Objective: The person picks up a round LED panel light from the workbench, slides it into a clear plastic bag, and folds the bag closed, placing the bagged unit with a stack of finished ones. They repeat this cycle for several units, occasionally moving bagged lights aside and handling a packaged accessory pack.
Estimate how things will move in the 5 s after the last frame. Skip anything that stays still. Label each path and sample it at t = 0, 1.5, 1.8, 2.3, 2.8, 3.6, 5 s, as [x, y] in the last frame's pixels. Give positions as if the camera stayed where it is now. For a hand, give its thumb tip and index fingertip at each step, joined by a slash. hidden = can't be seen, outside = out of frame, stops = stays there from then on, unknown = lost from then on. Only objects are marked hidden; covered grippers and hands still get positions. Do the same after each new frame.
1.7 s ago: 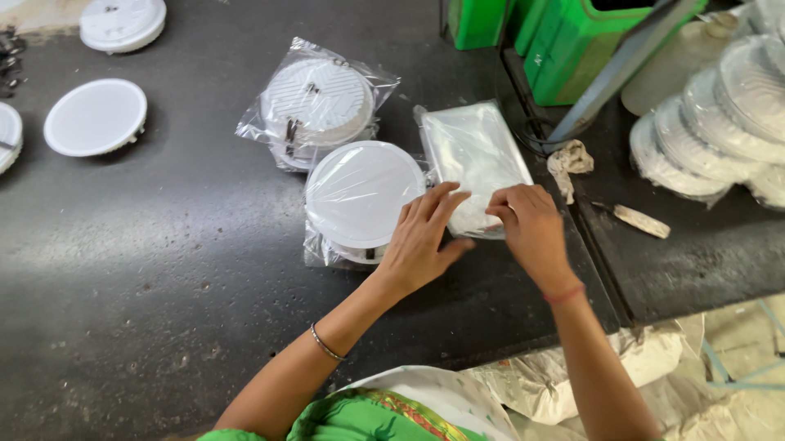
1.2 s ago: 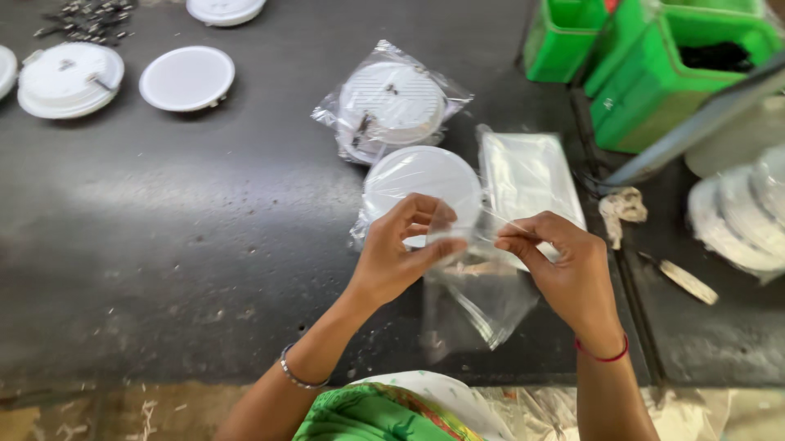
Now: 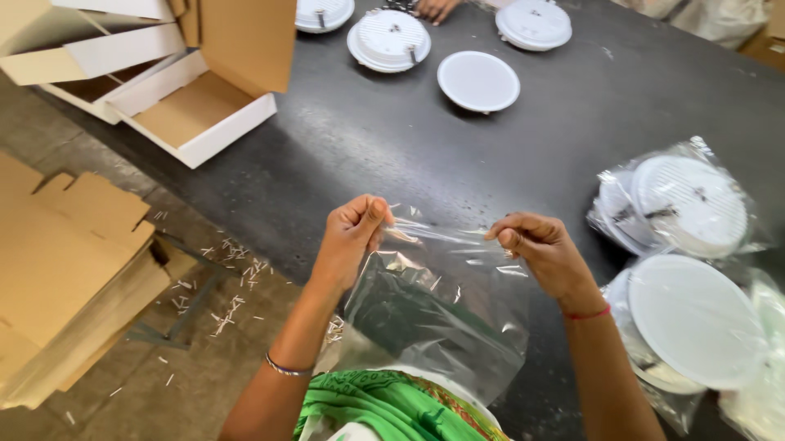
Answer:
round white LED panel light: [478, 82] [478, 82] [478, 82] [478, 82] [475, 87] [445, 281] [429, 251]
clear plastic bag: [439, 306] [369, 234] [345, 172] [306, 188] [317, 180] [327, 208] [417, 243]
left hand: [379, 200]/[386, 223] [388, 306]/[419, 267] [344, 261]/[359, 226] [332, 241]/[344, 212] [337, 232]/[350, 206] [363, 260]/[380, 222] [419, 318]/[472, 289]
right hand: [502, 234]/[491, 238] [336, 232]/[355, 185] [324, 214]/[330, 167] [456, 121]/[454, 106] [477, 114]/[474, 92] [502, 264]/[488, 257] [475, 277]/[472, 266]

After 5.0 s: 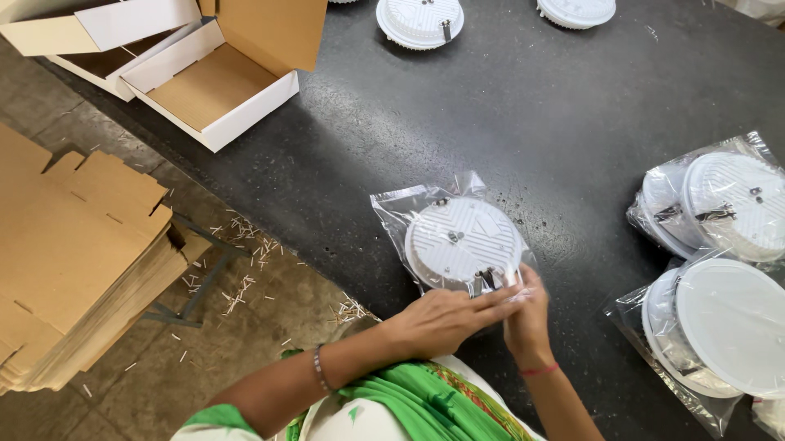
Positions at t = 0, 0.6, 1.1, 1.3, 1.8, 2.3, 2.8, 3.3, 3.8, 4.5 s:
round white LED panel light: [464, 246] [450, 234] [518, 309] [536, 357] [548, 368] [547, 376] [541, 373] [566, 381] [702, 368] outside
clear plastic bag: [454, 239] [447, 243] [524, 287] [542, 337] [551, 357] [549, 366] [544, 367] [567, 375] [715, 375] outside
left hand: [460, 320]/[520, 294] [448, 297]/[472, 264] [492, 244]/[496, 253] [518, 265]/[520, 277] [556, 293]/[550, 283] [603, 379]/[592, 324] [554, 324]/[554, 308] [531, 341]/[564, 329] [545, 301]/[550, 264] [630, 367]/[643, 345]
right hand: [512, 275]/[507, 263] [493, 263]/[487, 255] [618, 274]/[596, 261] [578, 314]/[550, 297] [553, 326]/[548, 320] [550, 319]/[538, 308] [550, 313]/[539, 312] [555, 319]/[550, 324] [689, 432]/[736, 420] [741, 397]/[755, 388]

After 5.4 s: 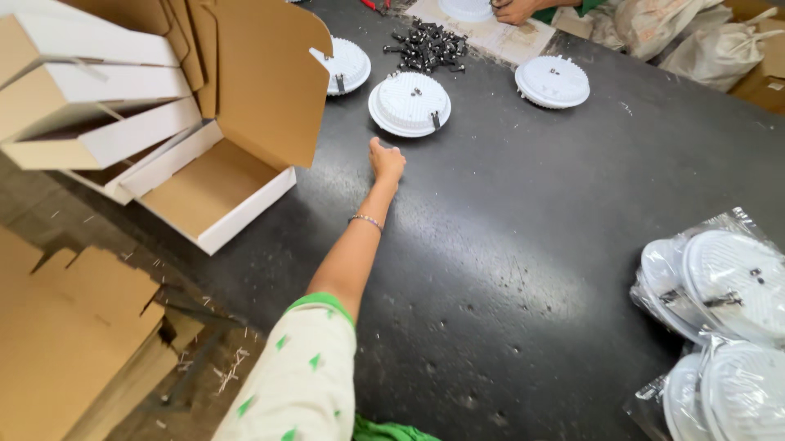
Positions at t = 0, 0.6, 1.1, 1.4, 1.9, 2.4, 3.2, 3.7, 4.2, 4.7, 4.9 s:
round white LED panel light: [410, 102] [411, 111] [465, 332] [523, 385] [571, 292] [558, 284] [558, 284] [557, 286] stops
round white LED panel light: [410, 130] [414, 219] [418, 305] [449, 337] [447, 337] [440, 332] stops
left hand: [399, 138]/[377, 126] [394, 125]/[379, 115] [408, 325]/[403, 294] [412, 345]/[408, 314] [399, 327]/[398, 302] [379, 320]/[388, 307] [387, 301]/[393, 270] [513, 236]/[518, 255] [509, 254]/[512, 252] [510, 250]/[514, 249] [509, 247]/[512, 246]
right hand: [509, 439]/[507, 429] [493, 398]/[493, 386] [505, 362]/[509, 353] [572, 399]/[578, 393] [555, 312]/[557, 299] [370, 382]/[392, 327] [519, 376]/[563, 363] [503, 300]/[518, 270] [524, 258]/[554, 238] [547, 345]/[593, 354] [561, 432]/[591, 426]

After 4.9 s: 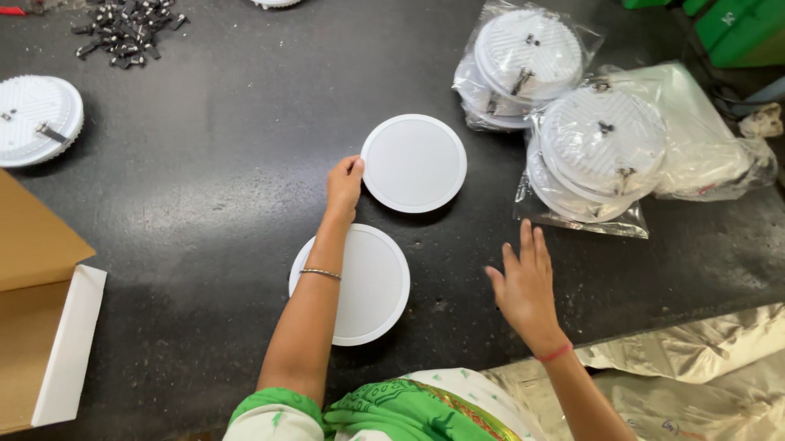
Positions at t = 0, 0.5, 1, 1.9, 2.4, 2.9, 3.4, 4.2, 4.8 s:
clear plastic bag: hidden hidden hidden [687, 112] [687, 112] [686, 114] [697, 113] outside [739, 232]
left hand: [361, 159]/[365, 155] [362, 166]/[345, 151] [530, 198]/[517, 178] [708, 184]/[719, 164] [672, 188]/[672, 161] [680, 192]/[678, 163] [678, 185]/[673, 169] outside [724, 183]/[722, 174]
right hand: [491, 267]/[506, 244] [678, 236]/[676, 220] [660, 171]/[671, 159] [664, 156]/[669, 151] [672, 159]/[674, 153] [697, 156]/[698, 150] [755, 168]/[752, 165] outside outside

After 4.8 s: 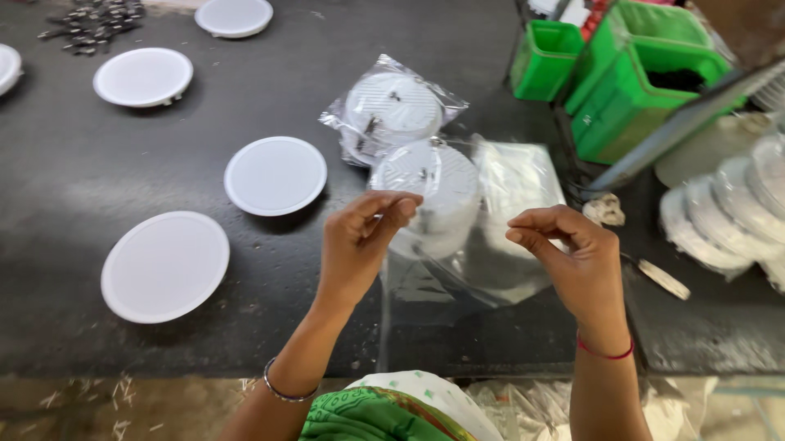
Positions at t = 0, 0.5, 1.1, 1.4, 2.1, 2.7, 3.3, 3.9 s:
round white LED panel light: [166, 266] [166, 266] [166, 266] [166, 266] [160, 263] [245, 291] [203, 298] [200, 309]
clear plastic bag: [454, 267] [353, 288] [138, 319] outside outside [69, 258] [68, 339] [84, 343]
left hand: [407, 209]/[414, 203] [274, 224]/[285, 236] outside/[38, 294] outside [5, 303]/outside [106, 316]/[100, 256] [187, 352]/[191, 297] [189, 252]/[185, 255]
right hand: [515, 235]/[519, 224] [415, 215]/[409, 221] [204, 213]/[194, 206] outside [186, 307]/[154, 281] [277, 249]/[266, 251] [248, 282]/[237, 283] [244, 291]/[236, 293]

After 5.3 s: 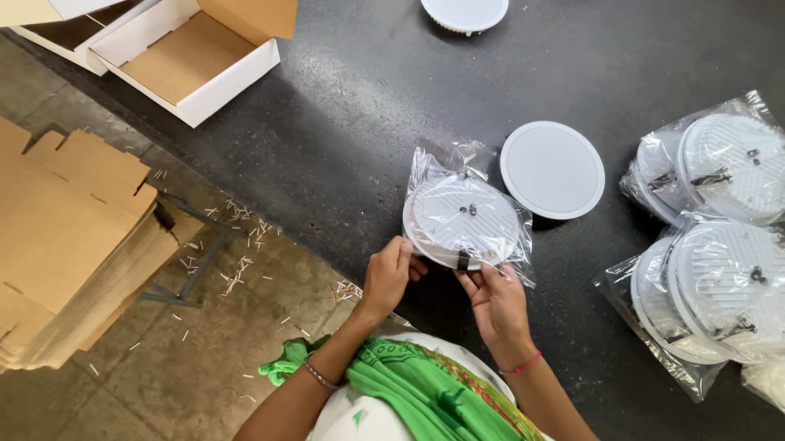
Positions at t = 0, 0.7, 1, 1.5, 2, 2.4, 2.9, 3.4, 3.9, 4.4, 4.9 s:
round white LED panel light: [461, 222] [449, 200] [452, 198] [458, 298] [442, 286] [440, 293] [446, 303] [437, 299] [446, 296] [736, 187] [772, 188]
clear plastic bag: [466, 213] [452, 217] [452, 205] [463, 275] [443, 276] [441, 281] [448, 292] [437, 293] [446, 294] [733, 181] [766, 182]
left hand: [410, 244]/[415, 257] [422, 267]/[448, 233] [447, 251]/[455, 251] [428, 225]/[431, 232] [428, 227]/[420, 221] [444, 217]/[438, 204] [465, 261]/[454, 241] [442, 250]/[447, 247] [431, 256]/[442, 231] [391, 232]/[389, 203] [436, 271]/[438, 249]
right hand: [485, 262]/[482, 246] [479, 242]/[477, 226] [486, 236]/[483, 223] [562, 240]/[540, 229] [477, 256]/[461, 242] [463, 236]/[469, 250] [466, 243]/[457, 251] [458, 242]/[452, 254] [460, 278]/[457, 255] [783, 244]/[775, 235] outside

